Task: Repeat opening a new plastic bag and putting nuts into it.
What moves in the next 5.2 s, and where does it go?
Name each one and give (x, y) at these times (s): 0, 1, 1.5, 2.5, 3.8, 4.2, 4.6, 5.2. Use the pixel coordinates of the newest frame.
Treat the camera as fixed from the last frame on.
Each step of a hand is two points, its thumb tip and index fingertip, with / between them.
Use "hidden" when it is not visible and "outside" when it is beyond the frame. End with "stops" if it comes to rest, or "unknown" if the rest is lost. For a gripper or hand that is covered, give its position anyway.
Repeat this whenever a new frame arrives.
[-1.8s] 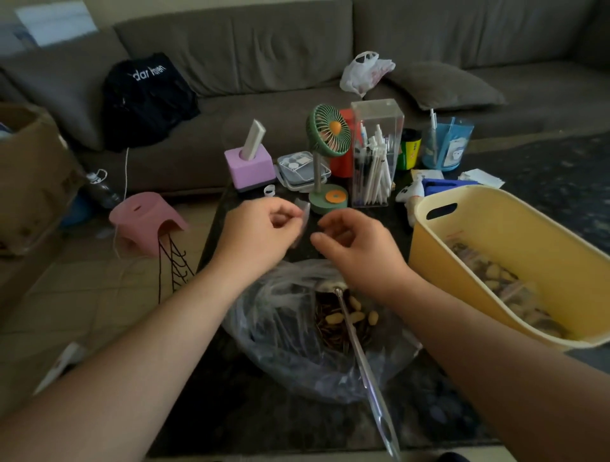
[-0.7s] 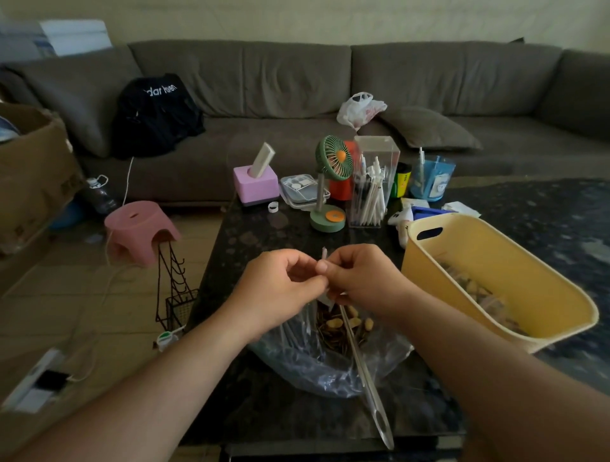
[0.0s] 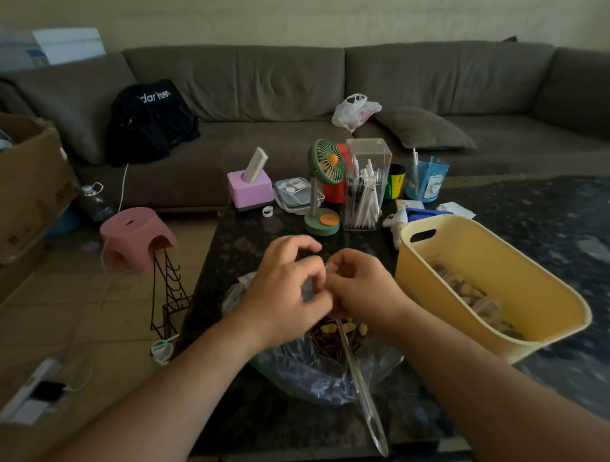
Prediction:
small clear zip bag: (325, 278) (331, 288) (316, 307) (315, 315) (314, 304) (315, 303) (302, 290) (316, 300)
long metal ladle: (356, 370) (356, 370) (357, 370) (374, 287) (386, 276) (383, 278) (392, 269) (425, 233)
large clear plastic bag of nuts: (319, 343) (319, 343) (319, 343) (319, 343) (328, 343) (324, 344) (322, 356) (322, 356)
left hand: (331, 299)/(319, 292) (360, 313)/(346, 258) (339, 317)/(329, 298) (339, 332)/(323, 330) (337, 287)/(333, 293) (342, 304)/(334, 303) (323, 304)/(320, 275) (336, 320)/(327, 275)
right hand: (325, 282)/(326, 280) (347, 278)/(342, 279) (355, 339)/(331, 335) (360, 283)/(363, 308) (370, 277)/(366, 293) (370, 279)/(361, 293) (379, 268)/(370, 284) (403, 235)/(391, 254)

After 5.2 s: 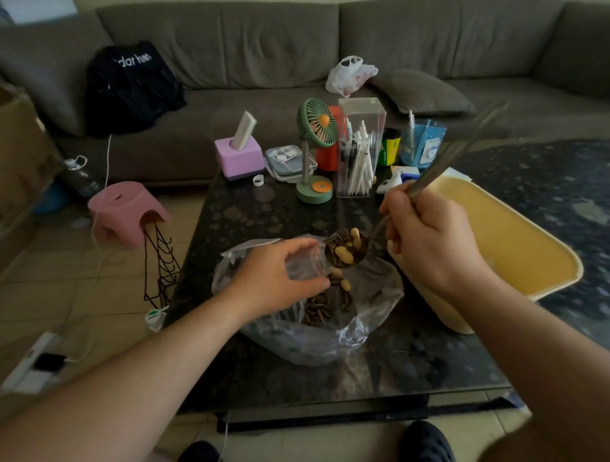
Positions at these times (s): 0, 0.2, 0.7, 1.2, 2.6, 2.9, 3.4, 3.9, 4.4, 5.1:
small clear zip bag: (307, 264) (319, 267) (323, 266) (323, 266) (336, 285) (333, 285) (329, 274) (322, 268) (303, 254) (301, 276)
long metal ladle: (417, 187) (402, 188) (376, 206) (369, 209) (369, 233) (386, 227) (366, 244) (371, 243) (390, 218) (378, 231)
left hand: (326, 282)/(318, 239) (342, 283)/(337, 247) (349, 273)/(334, 241) (350, 275)/(330, 239) (357, 308)/(327, 247) (344, 292)/(324, 265) (354, 276)/(320, 232) (338, 269)/(312, 247) (315, 242)/(303, 229) (316, 270)/(311, 260)
right hand: (395, 191)/(382, 212) (381, 195)/(378, 219) (362, 211)/(363, 224) (356, 216)/(359, 227) (354, 241)/(352, 248) (367, 232)/(362, 242) (356, 245)/(348, 244) (358, 239)/(348, 234) (373, 227)/(371, 239) (364, 235)/(368, 252)

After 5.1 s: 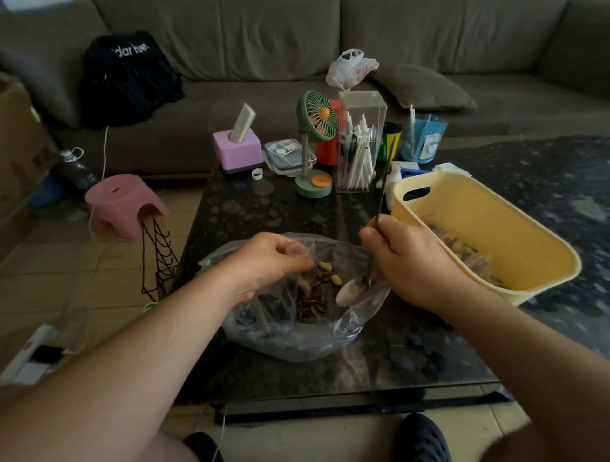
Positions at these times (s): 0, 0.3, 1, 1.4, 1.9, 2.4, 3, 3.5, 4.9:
small clear zip bag: (299, 270) (308, 273) (314, 269) (308, 273) (316, 271) (310, 261) (321, 261) stops
long metal ladle: (376, 225) (369, 234) (372, 232) (385, 229) (375, 235) (415, 197) (402, 192) (383, 202) (373, 216)
large clear plastic bag of nuts: (297, 299) (297, 299) (310, 299) (304, 302) (314, 303) (297, 288) stops
left hand: (314, 264)/(309, 254) (322, 273)/(318, 272) (324, 257)/(327, 259) (320, 258)/(319, 257) (329, 258)/(330, 254) (327, 270)/(322, 248) (343, 263)/(326, 247) (350, 260)/(322, 240) (344, 257)/(319, 240)
right hand: (363, 229)/(367, 247) (356, 236)/(359, 251) (358, 236)/(360, 249) (372, 230)/(369, 244) (361, 237)/(356, 252) (396, 200)/(387, 219) (381, 196)/(374, 207) (363, 208)/(358, 217) (361, 220)/(356, 224)

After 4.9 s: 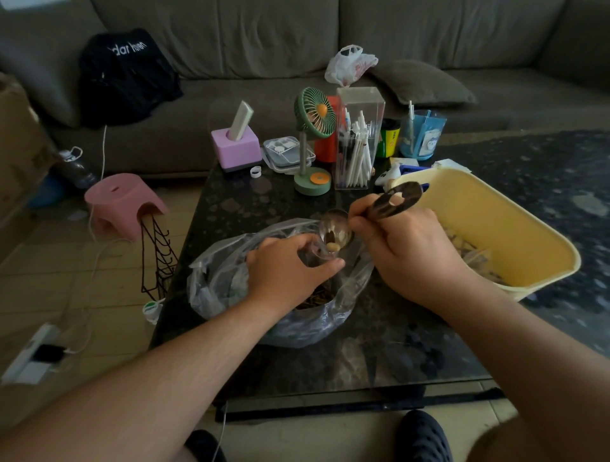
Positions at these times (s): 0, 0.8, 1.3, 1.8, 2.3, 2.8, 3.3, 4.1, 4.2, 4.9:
small clear zip bag: (317, 259) (317, 256) (295, 247) (278, 303) (286, 301) (295, 313) (286, 300) (282, 287) (281, 282) (299, 288)
long metal ladle: (370, 213) (370, 218) (359, 230) (348, 241) (345, 250) (350, 247) (357, 244) (367, 240) (372, 236) (390, 198)
left hand: (341, 255)/(317, 238) (342, 251)/(318, 241) (308, 224)/(308, 225) (295, 286)/(288, 280) (295, 311)/(295, 290) (317, 341)/(298, 287) (301, 295)/(297, 284) (293, 279)/(290, 271) (293, 275)/(286, 264) (322, 296)/(312, 272)
right hand: (358, 217)/(353, 221) (358, 214)/(348, 215) (344, 235)/(344, 251) (336, 249)/(351, 267) (327, 259)/(333, 275) (335, 258)/(339, 275) (344, 251)/(349, 267) (352, 246)/(350, 261) (356, 241)/(355, 257) (366, 200)/(362, 216)

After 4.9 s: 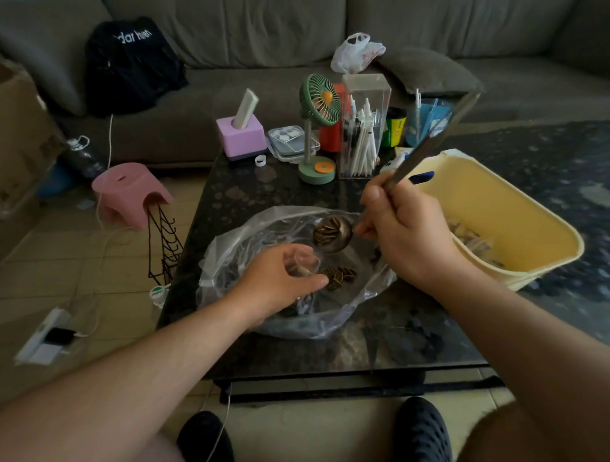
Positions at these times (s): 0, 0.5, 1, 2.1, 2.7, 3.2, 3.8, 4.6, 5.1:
long metal ladle: (394, 181) (364, 198) (354, 208) (344, 224) (368, 217) (355, 220) (411, 199) (352, 241) (358, 237)
left hand: (325, 281)/(315, 257) (328, 269)/(318, 253) (326, 274)/(312, 249) (324, 271)/(313, 250) (315, 253)/(314, 251) (311, 249)/(311, 251) (321, 273)/(310, 251) (326, 269)/(316, 256) (325, 268)/(314, 257)
right hand: (370, 184)/(366, 199) (341, 206)/(342, 216) (335, 218)/(335, 226) (331, 223)/(329, 227) (358, 225)/(368, 239) (342, 228)/(348, 241) (397, 196)/(386, 214) (337, 235)/(336, 236) (342, 231)/(340, 233)

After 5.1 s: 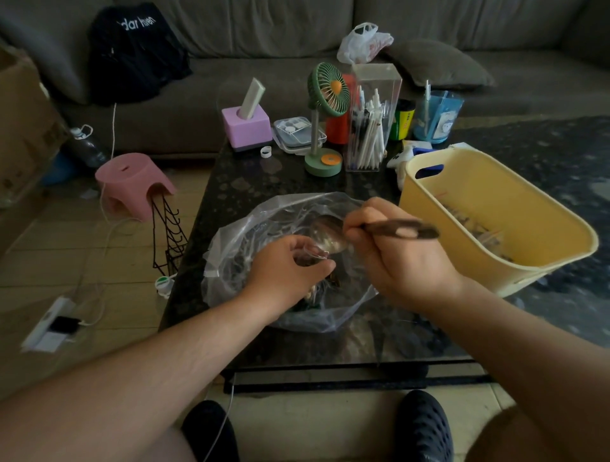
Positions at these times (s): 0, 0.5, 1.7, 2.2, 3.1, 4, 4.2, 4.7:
small clear zip bag: (312, 268) (306, 269) (299, 264) (306, 267) (306, 265) (294, 260) (292, 259) (284, 257)
long metal ladle: (369, 229) (369, 219) (387, 212) (413, 183) (353, 246) (343, 229) (333, 235) (388, 210)
left hand: (332, 261)/(321, 250) (325, 251)/(316, 242) (305, 260)/(304, 238) (324, 266)/(308, 238) (326, 260)/(318, 252) (304, 241)/(302, 243) (298, 238)/(300, 238) (297, 236)/(294, 240)
right hand: (353, 223)/(350, 224) (358, 224)/(360, 233) (366, 213)/(362, 230) (388, 181)/(380, 197) (333, 240)/(330, 235) (331, 233)/(329, 235) (314, 240)/(318, 250) (369, 210)/(360, 223)

